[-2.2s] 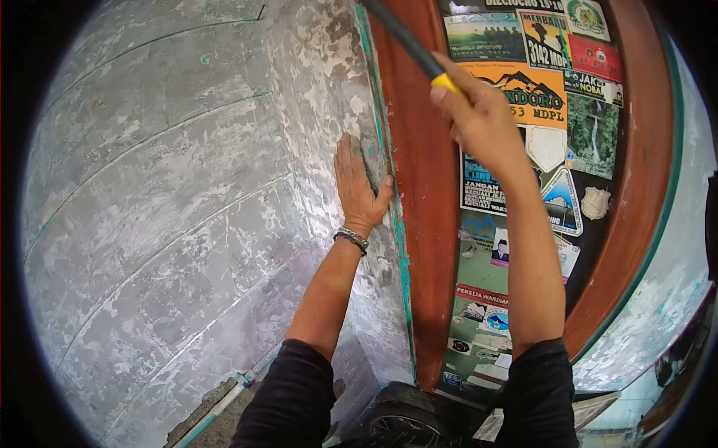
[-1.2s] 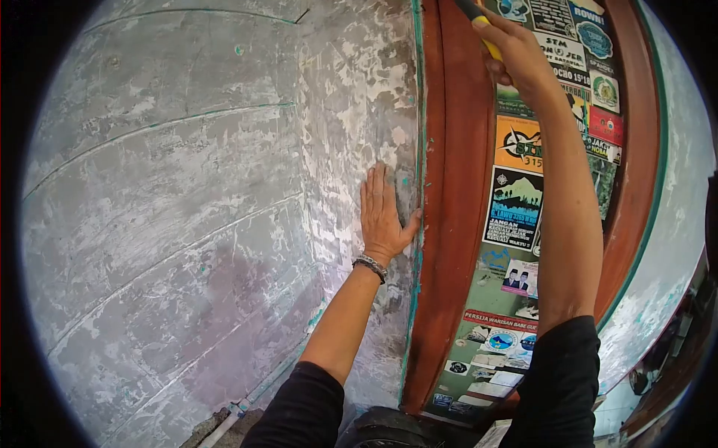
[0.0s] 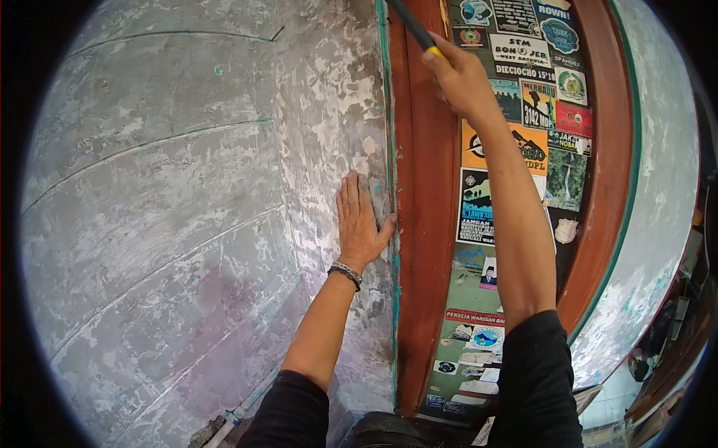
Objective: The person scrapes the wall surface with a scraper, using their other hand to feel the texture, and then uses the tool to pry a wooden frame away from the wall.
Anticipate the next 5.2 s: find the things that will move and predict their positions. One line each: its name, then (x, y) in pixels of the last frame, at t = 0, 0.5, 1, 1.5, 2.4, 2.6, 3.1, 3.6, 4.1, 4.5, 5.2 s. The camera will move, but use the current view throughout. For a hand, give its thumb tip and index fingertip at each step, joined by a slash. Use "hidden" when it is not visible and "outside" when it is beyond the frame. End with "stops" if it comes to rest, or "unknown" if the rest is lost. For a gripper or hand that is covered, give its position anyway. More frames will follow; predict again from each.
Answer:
long-handled scraper with red neck, black grip and yellow end: (408, 19) (403, 9) (397, 9) (396, 10) (404, 5) (395, 3) outside outside outside outside (407, 63)
right hand: (427, 58)/(428, 42) (421, 43)/(426, 26) (409, 48)/(414, 32) (401, 42)/(415, 17) (428, 42)/(433, 26) (413, 41)/(422, 25) (403, 32)/(412, 12) (401, 28)/(411, 10) outside outside (432, 118)/(436, 96)

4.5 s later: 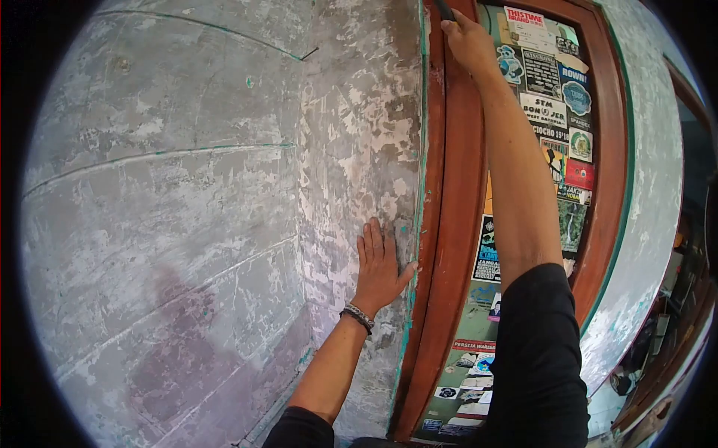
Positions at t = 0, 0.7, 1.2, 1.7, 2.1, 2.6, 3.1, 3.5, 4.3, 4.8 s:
long-handled scraper with red neck, black grip and yellow end: (442, 7) (461, 118) (435, 371) outside outside outside (428, 415) (415, 386) (415, 373) (416, 375)
left hand: (412, 262)/(383, 228) (409, 264)/(382, 226) (341, 328)/(315, 305) (424, 206)/(412, 168) (410, 272)/(400, 230) (390, 382)/(363, 358) (404, 382)/(431, 377) (402, 350)/(426, 347) (412, 342)/(416, 344) (412, 344)/(418, 346)
right hand: (443, 21)/(453, 6) (479, 175)/(478, 151) (459, 407)/(459, 383) outside outside outside outside/(442, 438) (421, 424)/(417, 422) (437, 398)/(445, 405) (435, 398)/(442, 405)

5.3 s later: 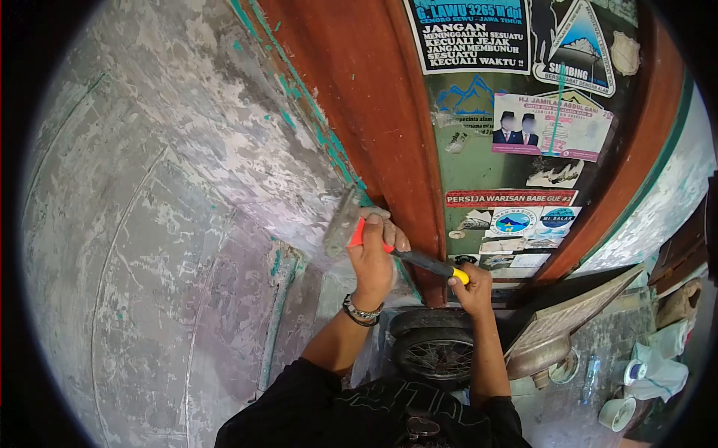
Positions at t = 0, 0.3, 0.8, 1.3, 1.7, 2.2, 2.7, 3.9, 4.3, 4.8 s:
long-handled scraper with red neck, black grip and yellow end: (404, 254) (406, 256) (400, 247) (397, 243) (395, 242) (392, 234) (389, 237) (383, 210) (398, 242) (411, 291)
left hand: (373, 213)/(383, 214) (376, 212)/(387, 214) (370, 209)/(381, 211) (363, 199)/(376, 199) (361, 192)/(375, 195) (358, 187)/(372, 191) (353, 182)/(368, 186) (352, 168)/(359, 176) (378, 207)/(382, 209) (401, 264)/(405, 264)
right hand: (445, 276)/(461, 279) (444, 277)/(457, 282) (441, 276)/(458, 280) (440, 269)/(454, 273) (436, 268)/(448, 273) (437, 263)/(449, 269) (432, 268)/(443, 271) (436, 248)/(452, 253) (440, 277)/(450, 280) (435, 322)/(439, 322)

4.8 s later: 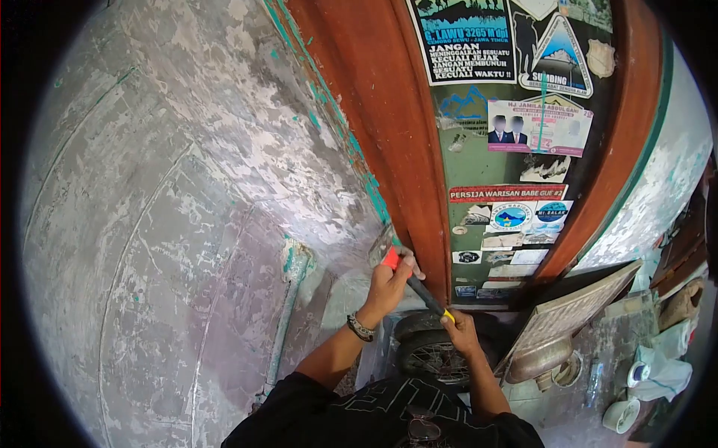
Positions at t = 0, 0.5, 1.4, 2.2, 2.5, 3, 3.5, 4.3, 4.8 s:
long-handled scraper with red neck, black grip and yellow end: (417, 286) (409, 269) (407, 262) (414, 262) (418, 260) (416, 250) (422, 250) (417, 248) (409, 241)
left hand: (409, 256)/(412, 257) (396, 237)/(401, 237) (394, 228)/(398, 233) (398, 235)/(402, 235) (401, 237)/(405, 236) (397, 226)/(403, 227) (400, 228)/(405, 228) (397, 223)/(401, 222) (390, 212)/(394, 215)
right hand: (441, 317)/(444, 318) (434, 299)/(443, 304) (431, 290)/(441, 294) (442, 287)/(450, 290) (449, 282)/(462, 284) (448, 274)/(462, 274) (454, 274)/(468, 273) (449, 270)/(465, 270) (440, 269)/(452, 269)

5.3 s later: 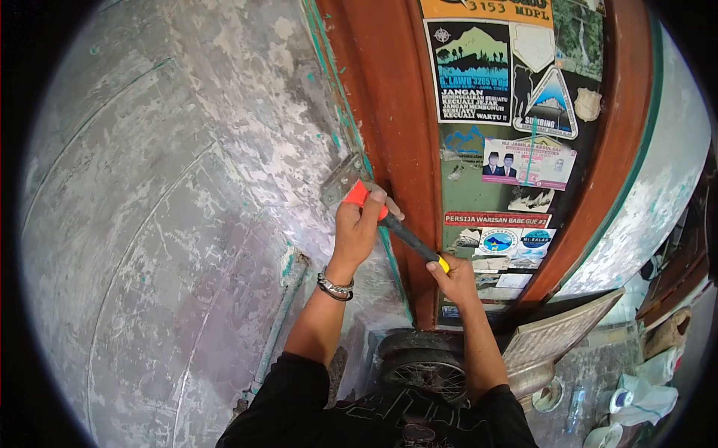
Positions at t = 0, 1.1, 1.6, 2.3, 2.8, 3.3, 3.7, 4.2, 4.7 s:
long-handled scraper with red neck, black grip and yellow end: (394, 225) (391, 213) (391, 214) (392, 207) (381, 204) (376, 171) (378, 165) (378, 161) (371, 160)
left hand: (379, 191)/(385, 199) (373, 170)/(379, 180) (374, 174)/(381, 182) (370, 162)/(380, 180) (363, 154)/(373, 167) (356, 116)/(363, 135) (354, 107)/(362, 127) (351, 105)/(363, 127) (347, 102)/(358, 122)
right hand: (427, 265)/(439, 270) (421, 254)/(431, 262) (423, 256)/(433, 263) (423, 250)/(431, 260) (411, 251)/(420, 260) (417, 225)/(429, 241) (421, 218)/(431, 231) (420, 217)/(429, 231) (409, 220)/(420, 235)

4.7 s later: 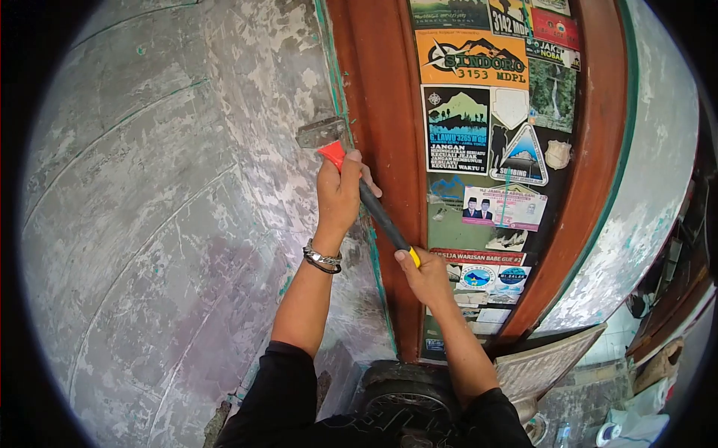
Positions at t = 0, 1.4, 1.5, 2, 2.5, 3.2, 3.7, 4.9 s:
long-handled scraper with red neck, black grip and yellow end: (369, 198) (354, 132) (375, 127) (456, 315) (478, 337) (373, 121) (367, 108) (380, 90)
left hand: (355, 149)/(362, 167) (328, 82)/(342, 98) (310, 78)/(320, 83) (329, 76)/(302, 48) (329, 50)/(306, 17) (342, 120)/(322, 81) unknown
right hand: (397, 251)/(406, 266) (386, 198)/(390, 220) (398, 198)/(391, 221) (448, 366)/(448, 362) (472, 378)/(471, 373) (417, 204)/(419, 163) (416, 183)/(416, 142) (427, 157)/(421, 118)

